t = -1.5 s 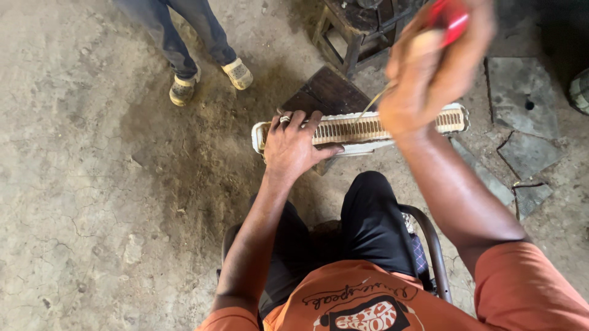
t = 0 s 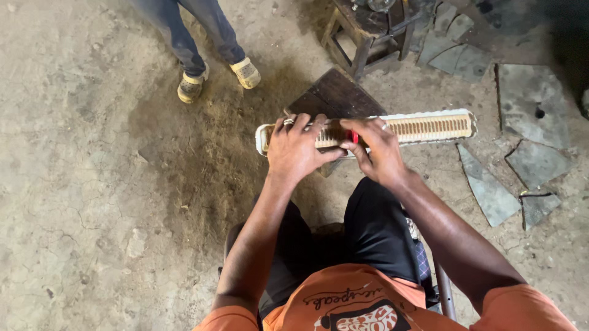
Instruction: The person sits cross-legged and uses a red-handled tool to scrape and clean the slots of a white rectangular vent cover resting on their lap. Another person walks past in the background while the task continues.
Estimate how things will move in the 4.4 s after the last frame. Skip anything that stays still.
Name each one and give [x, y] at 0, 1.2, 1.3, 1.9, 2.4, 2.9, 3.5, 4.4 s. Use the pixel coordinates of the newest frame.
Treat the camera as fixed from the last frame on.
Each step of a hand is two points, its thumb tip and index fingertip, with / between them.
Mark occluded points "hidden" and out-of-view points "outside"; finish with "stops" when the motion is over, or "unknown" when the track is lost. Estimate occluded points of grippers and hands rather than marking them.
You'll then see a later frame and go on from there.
red-handled metal cleaning rod: [354, 137] [382, 119] [374, 124] [389, 109] [355, 142] [366, 125] [394, 118] [546, 40]
right hand: [343, 146]/[346, 123] [369, 129]/[380, 103] [359, 133]/[365, 106] [371, 126]/[383, 97] [344, 152]/[347, 130] [352, 135]/[358, 110] [380, 129]/[393, 94] [513, 46]/[558, 1]

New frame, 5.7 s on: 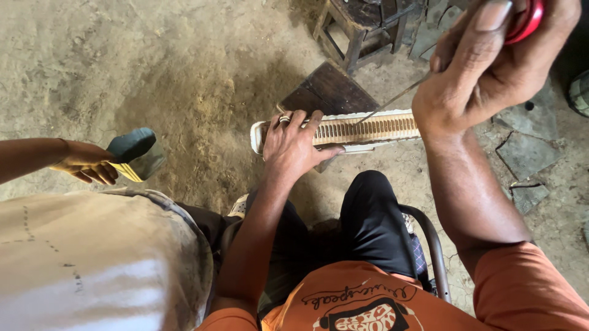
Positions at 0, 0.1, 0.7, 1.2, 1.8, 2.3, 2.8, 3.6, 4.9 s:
red-handled metal cleaning rod: [523, 22] [526, 22] [399, 88] [349, 124] [353, 125] [401, 107] [367, 118] [405, 95] [373, 103]
right hand: [495, 26]/outside [496, 28]/outside [380, 83]/[387, 76] [333, 120]/[344, 107] [347, 113]/[350, 104] [384, 82]/[384, 82] [356, 104]/[359, 94] [391, 67]/[387, 65] [360, 83]/[357, 74]

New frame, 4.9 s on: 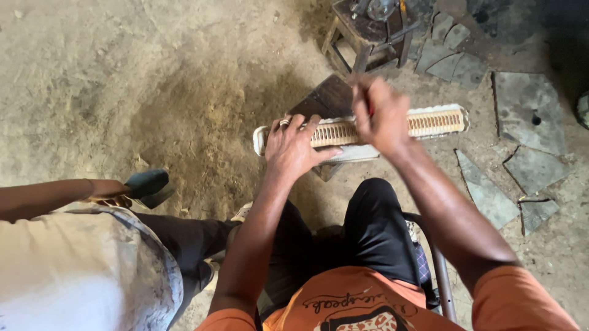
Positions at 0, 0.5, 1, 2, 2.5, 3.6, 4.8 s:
red-handled metal cleaning rod: [371, 109] [361, 120] [349, 127] [509, 72] [519, 81] [520, 86] [354, 130]
right hand: [358, 90]/[356, 81] [353, 99]/[349, 93] [342, 116]/[338, 107] [494, 28]/[492, 18] [493, 39]/[498, 35] [501, 41]/[496, 39] [343, 119]/[338, 108]

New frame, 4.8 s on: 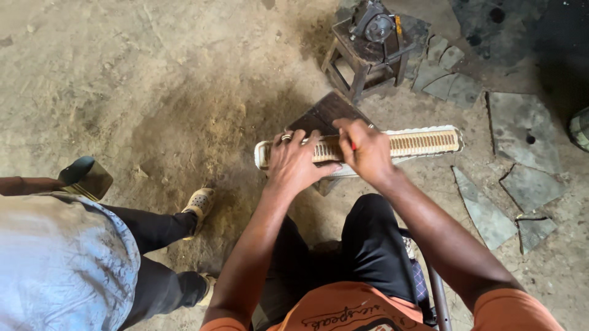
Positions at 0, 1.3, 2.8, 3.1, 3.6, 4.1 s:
red-handled metal cleaning rod: [353, 144] [345, 144] [374, 123] [352, 134] [392, 127] [361, 134]
right hand: [343, 133]/[338, 122] [335, 136]/[332, 125] [363, 101]/[363, 96] [343, 121]/[337, 112] [373, 107]/[370, 108] [348, 122]/[344, 113]

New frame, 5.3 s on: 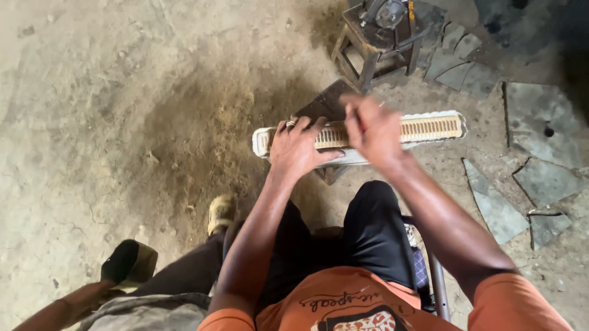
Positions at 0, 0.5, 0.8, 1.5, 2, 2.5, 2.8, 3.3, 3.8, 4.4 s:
red-handled metal cleaning rod: [361, 123] [354, 130] [354, 130] [357, 132] [380, 102] [364, 114] [357, 123] [359, 127] [479, 78] [512, 76]
right hand: [348, 106]/[346, 98] [342, 117]/[338, 107] [346, 115]/[343, 105] [347, 116]/[344, 108] [366, 80]/[362, 72] [352, 98]/[345, 87] [345, 109]/[340, 100] [346, 111]/[342, 105] [469, 36]/outside [498, 34]/outside

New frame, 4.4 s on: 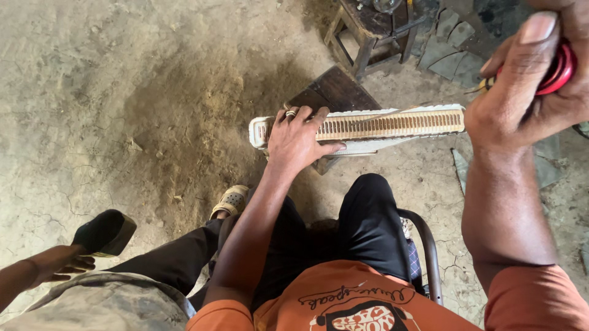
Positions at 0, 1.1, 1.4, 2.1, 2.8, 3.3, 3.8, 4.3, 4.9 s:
red-handled metal cleaning rod: [552, 71] [525, 102] [474, 118] [421, 80] [361, 113] [345, 105] [347, 106] [354, 97] [341, 114]
left hand: [342, 153]/[323, 109] [342, 152]/[322, 108] [343, 151]/[324, 108] [343, 154]/[324, 109] [344, 151]/[326, 108] [337, 147]/[316, 103] [358, 122]/[350, 88] [366, 110]/[359, 76] [347, 136]/[338, 96]
right hand: [544, 24]/outside [516, 61]/[518, 26] [461, 70]/[449, 45] [404, 39]/[398, 30] [347, 99]/[346, 88] [346, 145]/[354, 99] [346, 145]/[354, 106] [348, 146]/[352, 108] [351, 144]/[348, 101]

